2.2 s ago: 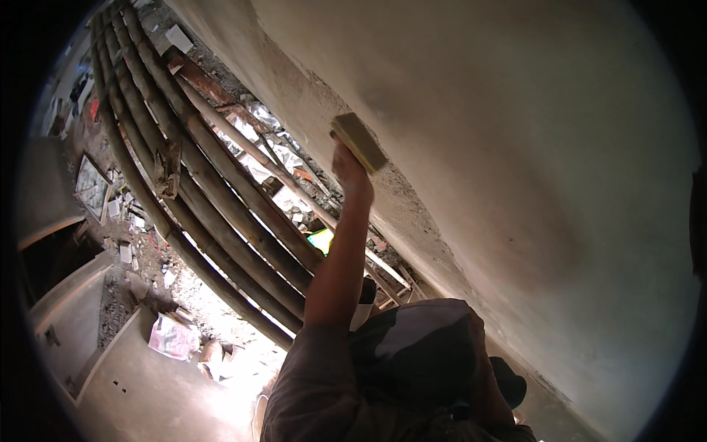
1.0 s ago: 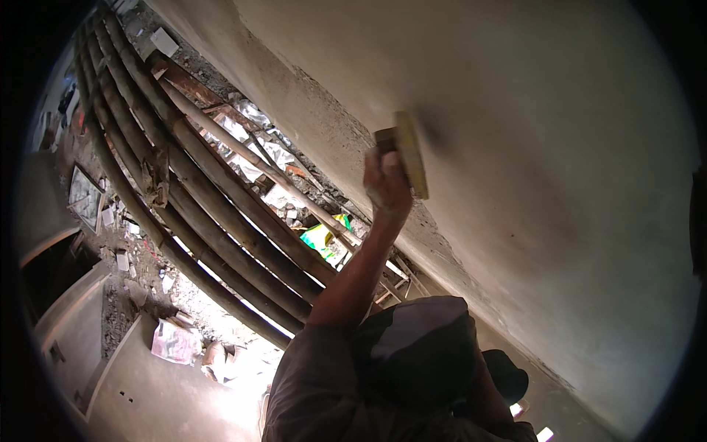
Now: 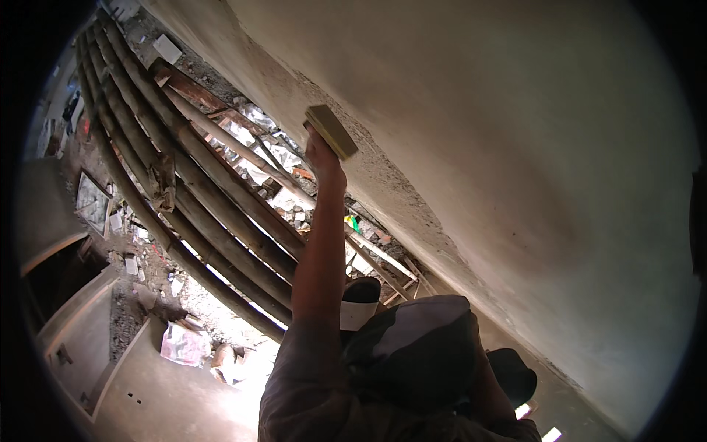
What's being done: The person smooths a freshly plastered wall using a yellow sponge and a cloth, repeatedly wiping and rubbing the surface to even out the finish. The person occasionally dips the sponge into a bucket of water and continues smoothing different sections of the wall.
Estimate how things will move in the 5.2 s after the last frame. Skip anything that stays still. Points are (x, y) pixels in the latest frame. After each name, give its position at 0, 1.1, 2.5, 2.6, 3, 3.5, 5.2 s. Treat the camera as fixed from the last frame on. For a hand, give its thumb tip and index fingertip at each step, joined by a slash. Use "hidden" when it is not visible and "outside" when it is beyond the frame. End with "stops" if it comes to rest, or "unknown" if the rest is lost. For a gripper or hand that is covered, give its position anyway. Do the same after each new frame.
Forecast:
yellow sponge float with a wooden handle: (330, 131) (477, 237) (393, 72) (380, 112) (312, 58) (365, 127) (366, 131)
left hand: (303, 127)/(326, 127) (472, 246)/(462, 228) (387, 77)/(355, 81) (388, 108)/(367, 108) (299, 53)/(308, 60) (347, 112)/(349, 114) (371, 143)/(370, 143)
right hand: (410, 331)/(402, 321) (452, 323)/(447, 318) unknown

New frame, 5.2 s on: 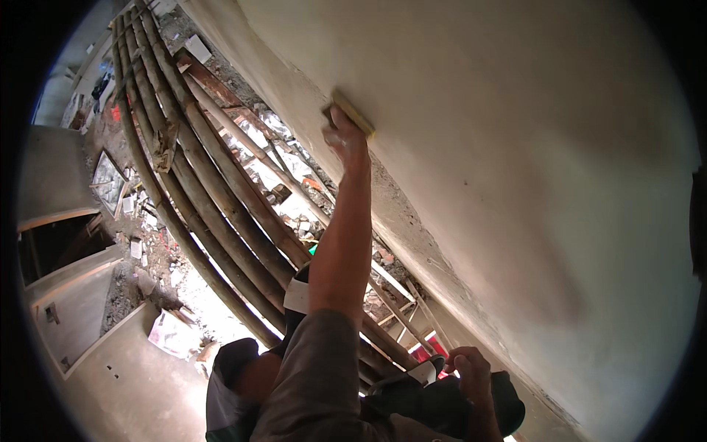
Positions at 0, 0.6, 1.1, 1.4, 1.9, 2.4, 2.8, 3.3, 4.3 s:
yellow sponge float with a wooden handle: (349, 114) (346, 105) (336, 95) (332, 85) (368, 85) (372, 90) (352, 123) (386, 136) (408, 94)
left hand: (350, 121)/(355, 128) (341, 106)/(347, 123) (327, 89)/(339, 100) (318, 78)/(333, 93) (340, 64)/(341, 79) (339, 74)/(342, 93) (337, 103)/(340, 113) (374, 138)/(376, 150) (415, 95)/(401, 108)
right hand: (457, 356)/(449, 355) (448, 354)/(443, 348) (440, 353)/(436, 349) (439, 353)/(435, 349) (443, 353)/(439, 348) (442, 346)/(439, 340) (440, 349)/(437, 344) (443, 364)/(437, 362) (473, 379)/(458, 381)

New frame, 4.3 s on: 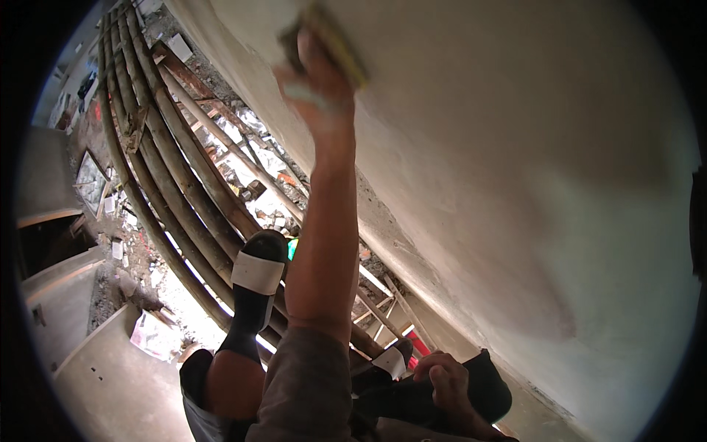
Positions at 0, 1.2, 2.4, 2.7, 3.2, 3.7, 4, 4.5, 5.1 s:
yellow sponge float with a wooden handle: (325, 46) (389, 189) (402, 176) (399, 209) (410, 189) (345, 100) (370, 176) (442, 237) outside
left hand: (325, 41)/(325, 64) (369, 173)/(373, 179) (384, 170)/(387, 173) (383, 197)/(389, 206) (392, 179)/(392, 176) (332, 100)/(333, 110) (349, 159)/(351, 162) (429, 231)/(415, 224) outside
right hand: (435, 364)/(419, 368) (425, 370)/(410, 373) (422, 372)/(412, 368) (417, 383)/(408, 380) (417, 380)/(410, 375) (421, 377)/(411, 374) (415, 380)/(403, 379) (427, 382)/(409, 380) (444, 380)/(435, 372)

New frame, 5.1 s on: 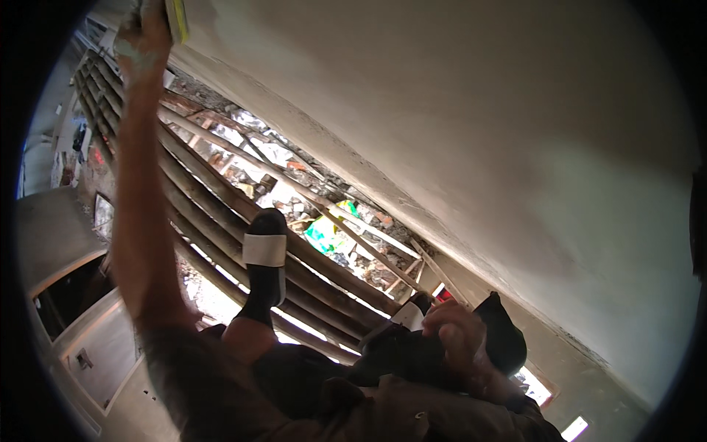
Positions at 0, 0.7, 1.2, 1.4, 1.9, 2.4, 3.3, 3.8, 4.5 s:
yellow sponge float with a wooden handle: (173, 18) (335, 232) (152, 142) (103, 100) (187, 22) (157, 6) (196, 22) (264, 61) (281, 139)
left hand: (170, 15)/(170, 17) (337, 225)/(325, 198) (139, 128)/(150, 128) (86, 96)/(102, 91) (172, 19)/(181, 29) (150, 11)/(163, 17) (188, 17)/(194, 24) (258, 63)/(255, 66) (282, 144)/(279, 134)
right hand: (438, 324)/(430, 316) (424, 229)/(405, 178) (242, 207)/(267, 139) (272, 207)/(276, 136) (343, 225)/(338, 201) (289, 199)/(301, 194) (286, 210)/(287, 198) (286, 209)/(287, 201) (282, 131)/(290, 120)

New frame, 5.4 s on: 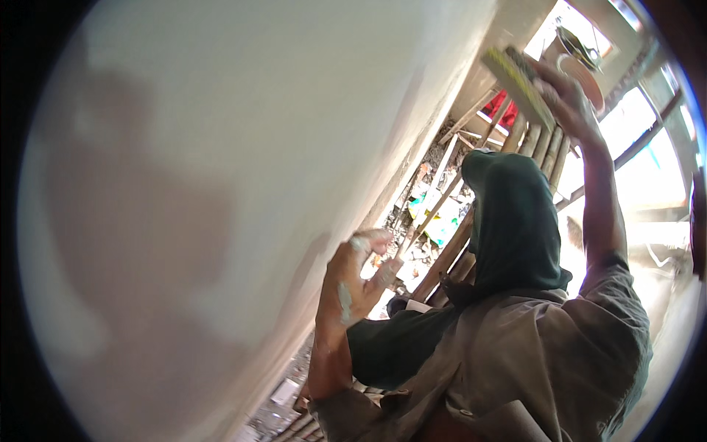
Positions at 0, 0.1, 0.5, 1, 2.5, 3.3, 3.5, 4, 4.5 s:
yellow sponge float with a wooden handle: (519, 87) (511, 31) (423, 52) (380, 141) (379, 193) (423, 101) (349, 205) (388, 146) (382, 154)
left hand: (400, 262)/(384, 239) (399, 264)/(383, 238) (399, 247)/(392, 238) (363, 264)/(358, 258) (357, 268)/(354, 267) (347, 286)/(349, 284) (372, 281)/(369, 276) (379, 275)/(372, 273) (378, 279)/(374, 277)
right hand: (533, 82)/(521, 62) (529, 29)/(525, 20) (450, 38)/(449, 48) (402, 137)/(397, 145) (385, 184)/(379, 189) (433, 101)/(427, 109) (358, 203)/(356, 196) (391, 152)/(390, 149) (389, 161)/(385, 157)

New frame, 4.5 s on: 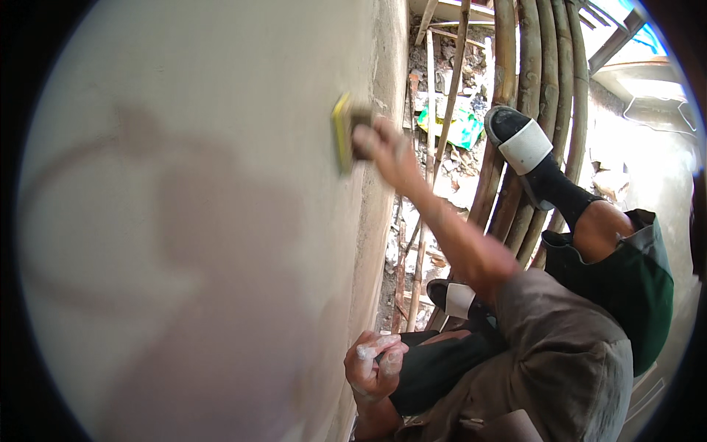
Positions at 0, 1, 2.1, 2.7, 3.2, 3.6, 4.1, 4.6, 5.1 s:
yellow sponge float with a wooden handle: (349, 133) (351, 132) (382, 24) (337, 11) outside hidden outside (483, 30) (493, 54)
left hand: (398, 348)/(394, 339) (396, 348)/(393, 341) (377, 349)/(364, 340) unknown
right hand: (362, 141)/(357, 130) (362, 130)/(361, 134) (389, 2)/(385, 11) outside outside unknown

